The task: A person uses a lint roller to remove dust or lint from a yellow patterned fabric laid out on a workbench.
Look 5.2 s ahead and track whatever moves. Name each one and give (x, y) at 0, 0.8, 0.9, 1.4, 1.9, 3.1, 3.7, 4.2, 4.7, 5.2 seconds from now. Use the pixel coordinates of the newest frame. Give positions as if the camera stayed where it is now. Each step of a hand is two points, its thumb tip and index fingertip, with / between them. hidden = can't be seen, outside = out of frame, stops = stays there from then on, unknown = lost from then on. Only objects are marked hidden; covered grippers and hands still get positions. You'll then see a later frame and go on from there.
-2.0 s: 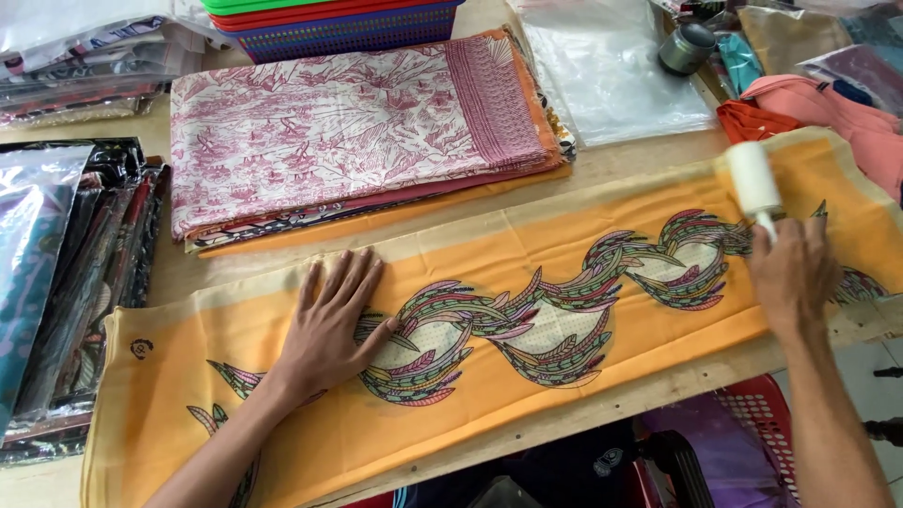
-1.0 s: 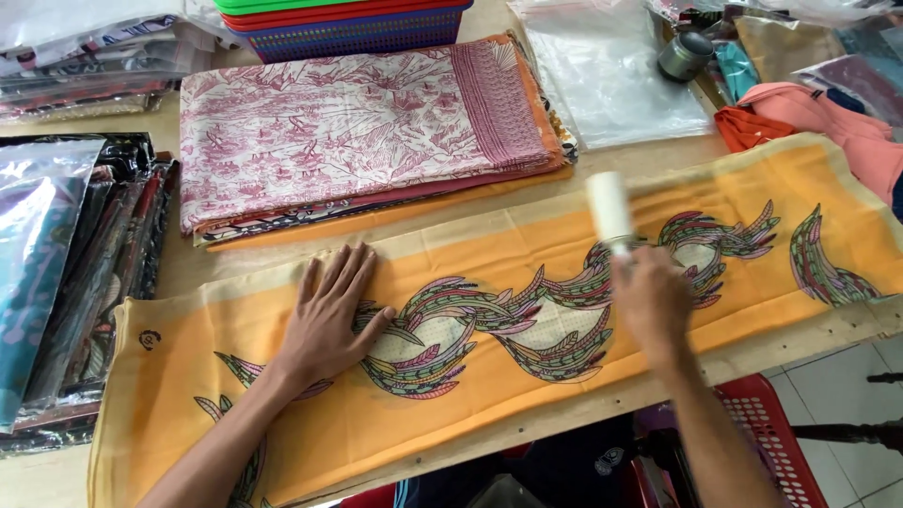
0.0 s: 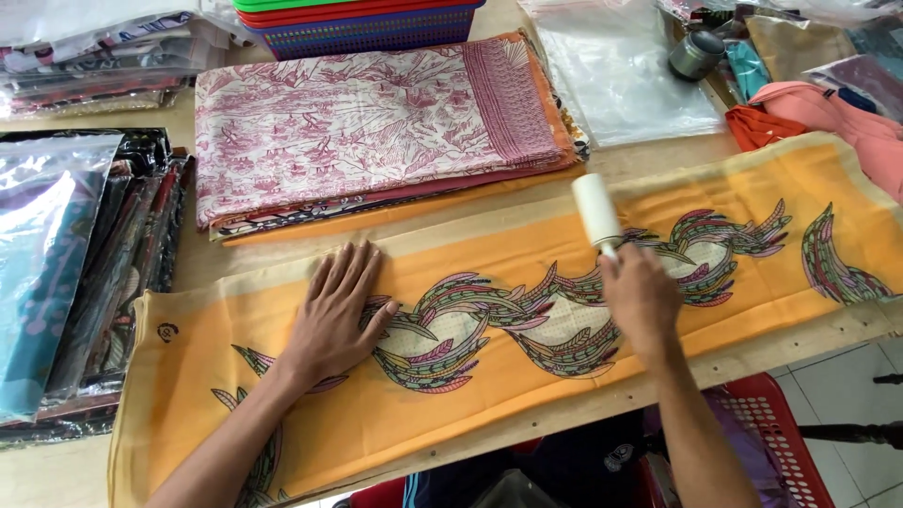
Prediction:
white lint roller: (598, 214) (501, 280) (546, 262) (656, 239) (456, 362) (489, 378) (675, 256) (644, 273) (591, 322) (797, 254)
left hand: (400, 307)/(381, 253) (413, 333)/(406, 267) (415, 336)/(409, 269) (417, 339)/(410, 269) (408, 324)/(407, 260) (431, 347)/(427, 279) (437, 355)/(433, 282) stops
right hand: (603, 262)/(615, 270) (516, 335)/(532, 329) (559, 312)/(570, 312) (658, 290)/(679, 294) (489, 416)/(506, 406) (526, 431)/(541, 422) (687, 307)/(705, 306) (665, 334)/(677, 340) (624, 383)/(635, 375) (806, 301)/(825, 310)

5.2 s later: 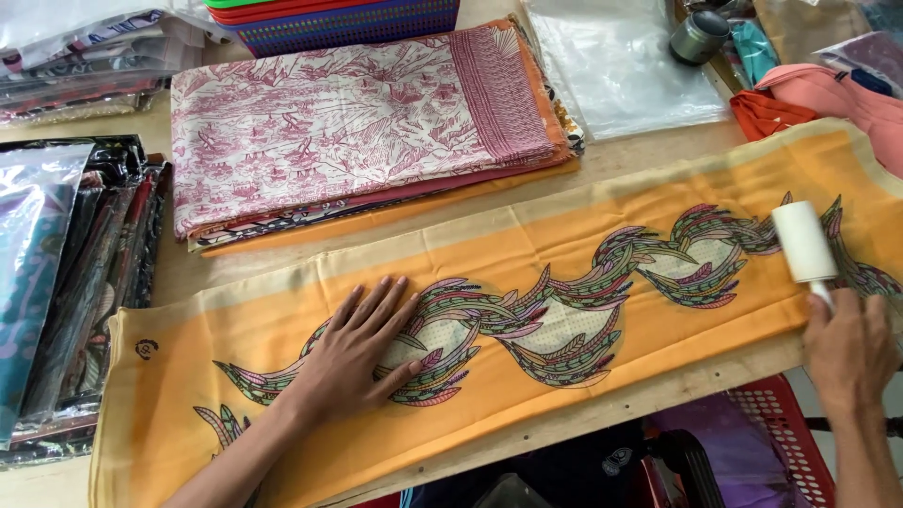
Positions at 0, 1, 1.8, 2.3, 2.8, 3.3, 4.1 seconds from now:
white lint roller: (806, 247) (685, 195) (761, 158) (560, 336) (732, 254) (658, 296) (707, 276)
left hand: (425, 365)/(419, 289) (391, 320)/(370, 254) (387, 319)/(368, 255) (423, 364)/(416, 285) stops
right hand: (815, 296)/(835, 305) (712, 234)/(724, 231) (764, 211)/(789, 223) (595, 399)/(609, 383) (745, 311)/(765, 310) (688, 363)/(701, 368) (723, 335)/(740, 333)

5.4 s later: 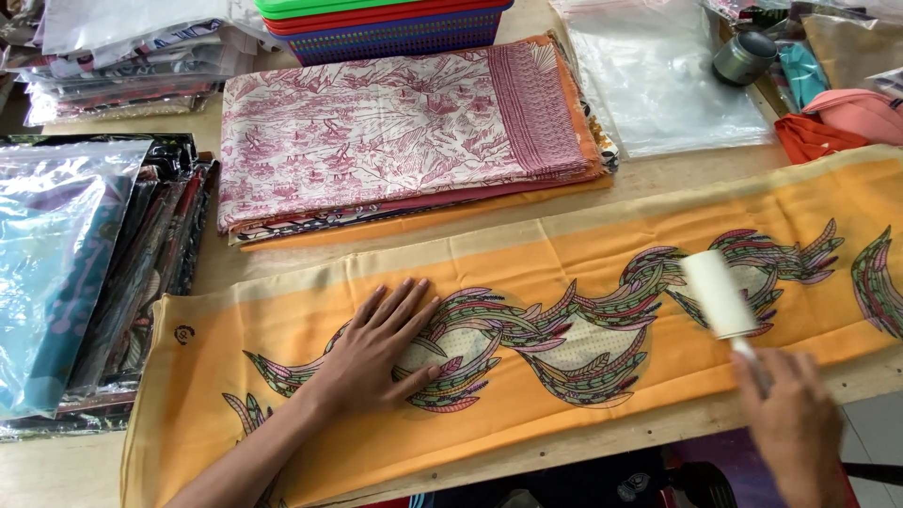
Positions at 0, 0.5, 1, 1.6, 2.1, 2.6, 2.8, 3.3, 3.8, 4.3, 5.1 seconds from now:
white lint roller: (720, 299) (645, 335) (610, 348) (722, 304) (599, 320) (546, 354) (531, 387) (540, 384) (501, 400) (422, 398) (129, 488)
left hand: (442, 368)/(442, 294) (443, 367)/(443, 293) (442, 366)/(442, 292) (410, 346)/(404, 285) (305, 329)/(274, 285) (522, 466)/(507, 410) (533, 411)/(504, 333) (576, 474)/(582, 472) (535, 479)/(512, 489) (434, 470)/(416, 489) outside
right hand: (735, 362)/(754, 359) (674, 404)/(686, 397) (636, 415)/(654, 409) (736, 375)/(740, 372) (638, 391)/(624, 390) (585, 444)/(567, 422) (569, 476)/(552, 443) (568, 475)/(580, 452) (624, 389)/(621, 384) (647, 281)/(643, 227) (644, 285)/(641, 231)

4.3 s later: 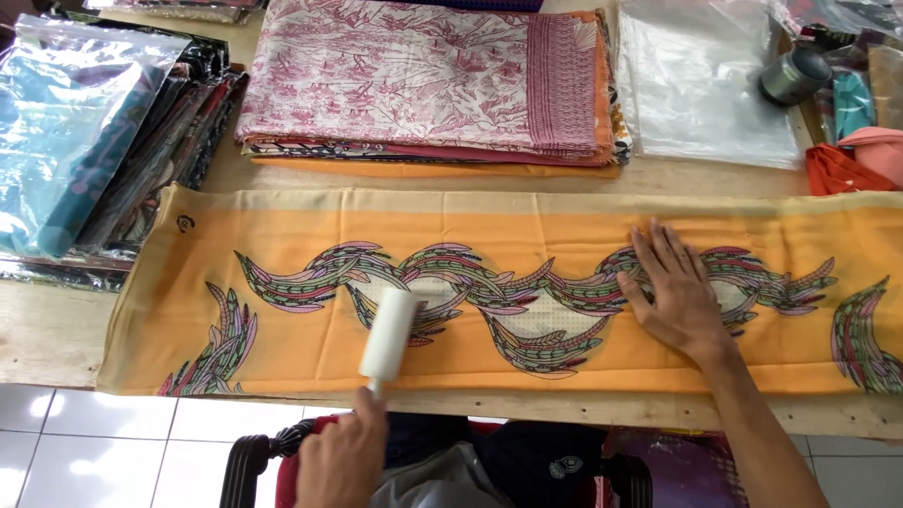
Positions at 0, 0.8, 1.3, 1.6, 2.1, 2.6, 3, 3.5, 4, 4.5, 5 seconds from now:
white lint roller: (387, 339) (114, 349) (392, 359) (259, 327) (93, 334) (402, 336) (517, 341) (377, 275) (177, 273) (83, 270) (358, 341)
left hand: (381, 404)/(362, 415) (127, 407)/(118, 442) (369, 426)/(349, 433) (240, 420)/(236, 409) (91, 408)/(76, 434) (389, 427)/(376, 420) (484, 400)/(470, 404) (363, 328)/(353, 347) (183, 337)/(169, 363) (96, 348)/(77, 374) (333, 413)/(311, 422)

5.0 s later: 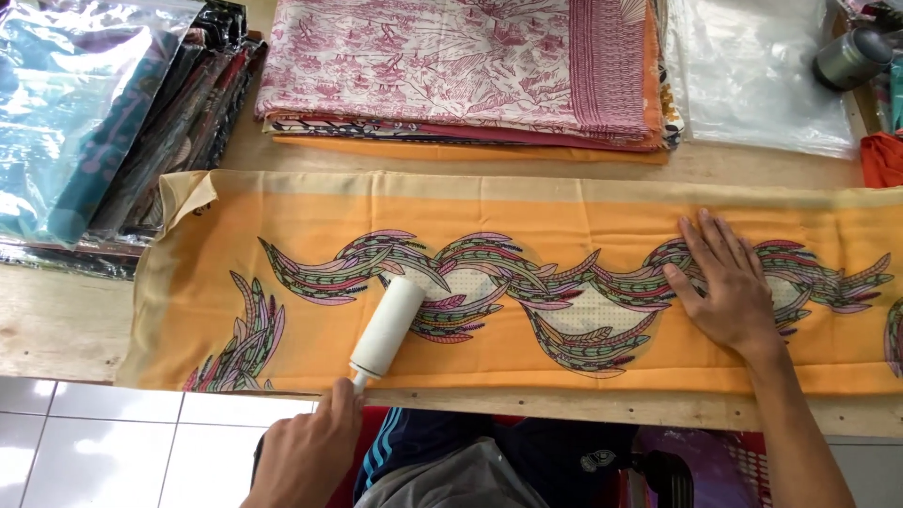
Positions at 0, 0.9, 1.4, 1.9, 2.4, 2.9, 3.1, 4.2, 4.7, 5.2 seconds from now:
white lint roller: (385, 330) (112, 300) (311, 340) (118, 332) (401, 269) (526, 247) (465, 216) (276, 179) (394, 247) (210, 216)
left hand: (362, 405)/(339, 414) (119, 377)/(102, 398) (288, 418)/(268, 427) (121, 402)/(104, 430) (366, 357)/(364, 361) (487, 308)/(477, 308) (433, 278)/(426, 271) (265, 286)/(261, 256) (366, 314)/(357, 308) (212, 278)/(198, 306)
right hand: (669, 270)/(682, 217) (666, 271)/(680, 218) (668, 269)/(680, 217) (665, 270)/(678, 217) (680, 243)/(688, 204) (661, 237)/(668, 186) stops

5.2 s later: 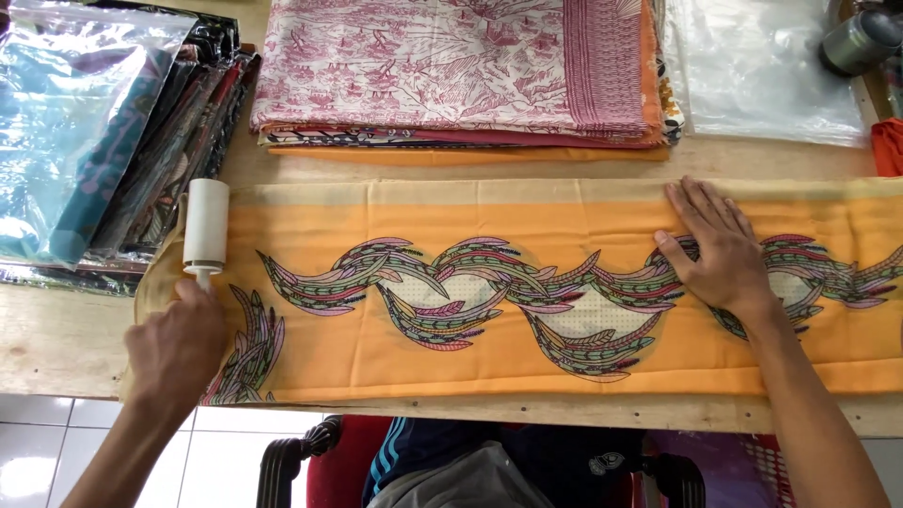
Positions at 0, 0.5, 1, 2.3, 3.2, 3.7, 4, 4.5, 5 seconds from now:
white lint roller: (206, 229) (161, 191) (486, 291) (206, 201) (235, 226) (190, 212) (316, 263) (222, 290) (272, 305)
left hand: (210, 290)/(197, 318) (192, 275)/(174, 296) (445, 357)/(433, 358) (216, 279)/(201, 307) (239, 294)/(221, 309) (194, 286)/(169, 301) (291, 371)/(290, 366) (229, 367)/(207, 388) (258, 418)/(257, 404)

